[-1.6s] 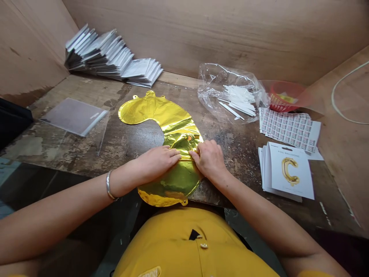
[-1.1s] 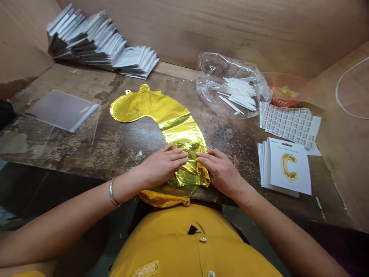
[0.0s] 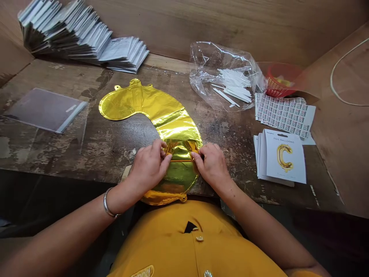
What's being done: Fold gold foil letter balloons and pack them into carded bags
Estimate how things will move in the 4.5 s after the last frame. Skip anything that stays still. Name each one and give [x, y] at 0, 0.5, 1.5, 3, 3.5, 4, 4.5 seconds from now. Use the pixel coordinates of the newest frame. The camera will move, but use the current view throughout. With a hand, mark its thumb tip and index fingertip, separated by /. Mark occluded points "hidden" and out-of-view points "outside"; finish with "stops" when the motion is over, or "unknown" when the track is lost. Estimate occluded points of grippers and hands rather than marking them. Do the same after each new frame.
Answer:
gold foil letter C balloon: [182, 151] [182, 152] outside [189, 152] hidden hidden hidden
white folded card with gold C: [285, 157] [285, 157] [285, 157] [182, 139] [187, 153] [190, 153] [177, 158]
left hand: [169, 155]/[166, 150] [172, 159]/[180, 153] [240, 132]/[261, 117] [167, 144]/[175, 131] [179, 160]/[181, 145] [185, 144]/[184, 140] [157, 149]/[170, 138]
right hand: [193, 153]/[198, 160] [192, 163]/[187, 147] outside/[350, 164] [194, 154]/[193, 151] [199, 159]/[197, 158] [201, 159]/[215, 135] [194, 160]/[182, 150]

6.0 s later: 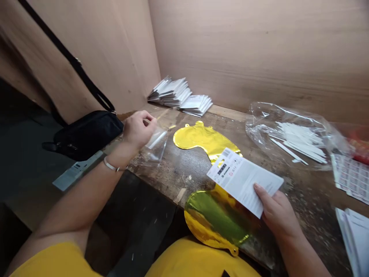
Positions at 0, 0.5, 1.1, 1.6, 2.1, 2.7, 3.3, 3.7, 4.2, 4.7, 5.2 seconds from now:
white folded card with gold C: [245, 181] [294, 212] [257, 207] [258, 210] [257, 206] [252, 200] [250, 196] [244, 193] [264, 190] [252, 204] [242, 189]
clear plastic bag: [155, 142] [218, 175] [222, 181] [223, 181] [222, 180] [222, 179] [224, 179] [225, 181] [249, 178] [244, 187] [242, 186]
left hand: [155, 124]/[154, 126] [232, 178]/[231, 181] [228, 187]/[234, 177] [227, 191]/[232, 176] [225, 192]/[231, 174] [224, 191]/[230, 171] [222, 190]/[230, 175] [225, 193]/[230, 176] [228, 177]/[222, 160] [241, 183]/[228, 174] [241, 187]/[231, 181]
right hand: [252, 182]/[245, 182] [316, 220]/[303, 213] [273, 216]/[261, 209] [274, 218]/[262, 214] [273, 212]/[261, 207] [266, 206]/[258, 203] [264, 200]/[256, 199] [262, 198]/[259, 203] [278, 197]/[265, 193] [274, 225]/[265, 225] [264, 214]/[256, 216]

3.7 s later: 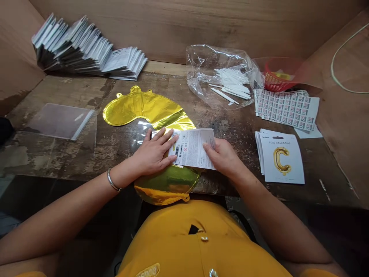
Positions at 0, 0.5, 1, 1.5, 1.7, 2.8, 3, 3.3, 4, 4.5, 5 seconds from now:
white folded card with gold C: [191, 148] [203, 139] [191, 155] [181, 146] [182, 149] [185, 142] [189, 139] [184, 137] [177, 133] [175, 132] [180, 138]
clear plastic bag: [170, 144] [187, 133] [179, 143] [177, 143] [181, 146] [186, 146] [188, 143] [186, 141] [179, 137] [177, 136] [182, 142]
white straw: hidden hidden hidden hidden hidden hidden hidden [239, 98] [236, 102] [212, 143] [203, 146]
left hand: [175, 155]/[178, 137] [153, 140]/[147, 123] [173, 141]/[167, 137] [176, 145]/[173, 142] [176, 145]/[172, 142] [184, 165]/[186, 162] [182, 162]/[181, 149] [193, 160]/[193, 143] [191, 147]/[186, 145] [190, 140]/[181, 148] [190, 147]/[182, 126]
right hand: [204, 146]/[204, 151] [212, 141]/[206, 142] [209, 165]/[206, 168] [199, 161]/[199, 163] [195, 160]/[196, 165] [205, 151]/[211, 158] [201, 151]/[208, 157] [236, 108]/[231, 110] [240, 110]/[238, 110] [226, 150]/[226, 155] [209, 156]/[212, 161]

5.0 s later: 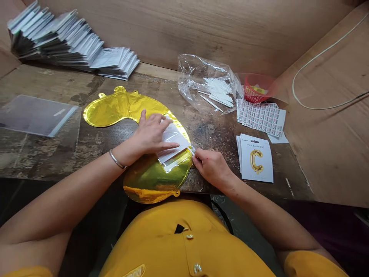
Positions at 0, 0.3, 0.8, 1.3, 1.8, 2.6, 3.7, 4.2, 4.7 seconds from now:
white folded card with gold C: [168, 139] [170, 141] [170, 144] [167, 140] [167, 141] [163, 141] [174, 145] [174, 145] [173, 141]
left hand: [178, 147]/[171, 128] [176, 150]/[173, 124] [174, 153]/[174, 127] [168, 156]/[170, 144] [158, 174]/[165, 167] [156, 173]/[165, 169] [173, 171]/[176, 163] [174, 163]/[172, 165] [164, 151]/[160, 130]
right hand: [195, 156]/[197, 161] [190, 153]/[191, 152] [192, 151]/[192, 153] [191, 165]/[182, 158] [182, 163]/[181, 166] [169, 173]/[167, 175] [245, 218]/[245, 227] [188, 161]/[190, 162] [191, 155]/[189, 152]

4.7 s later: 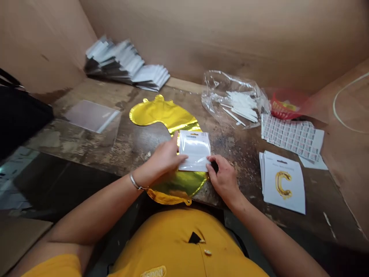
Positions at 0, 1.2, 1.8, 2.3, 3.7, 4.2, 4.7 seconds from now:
gold foil letter C balloon: [183, 125] [183, 125] [189, 146] [190, 146] [203, 164] [197, 141] [190, 143]
white folded card with gold C: [194, 150] [150, 73] stops
clear plastic bag: [194, 150] [150, 73] stops
left hand: [184, 158]/[183, 138] [153, 76]/[150, 73] [172, 181]/[173, 183] [176, 172]/[172, 153] [185, 157]/[196, 153] [182, 169]/[186, 166] [180, 170]/[188, 167]
right hand: [209, 165]/[207, 162] [194, 160]/[187, 153] [198, 158]/[193, 153] [200, 160]/[201, 165] [206, 204]/[197, 206] [203, 129]/[205, 131] [194, 127]/[195, 128]

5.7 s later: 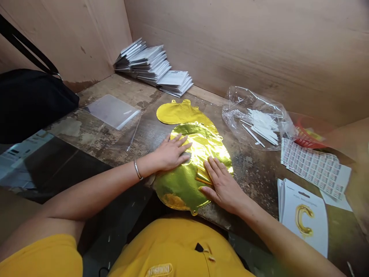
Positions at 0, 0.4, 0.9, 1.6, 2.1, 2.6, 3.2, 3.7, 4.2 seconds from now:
gold foil letter C balloon: [205, 150] [206, 148] [209, 152] [206, 147] [206, 145] [233, 142] [199, 163] [193, 155] [194, 152]
left hand: [187, 153]/[189, 141] [204, 198]/[210, 183] [205, 203]/[209, 183] [182, 154]/[183, 149] [183, 134]/[180, 128] [212, 172]/[209, 174] [192, 202]/[198, 191] [175, 160]/[182, 153] [182, 163]/[185, 161]
right hand: [200, 187]/[203, 162] [200, 186]/[205, 161] [225, 208]/[230, 181] [207, 181]/[202, 166] [206, 182]/[201, 166] [251, 181]/[288, 158] [218, 185]/[209, 180] [211, 161]/[212, 169] [208, 157]/[209, 162]

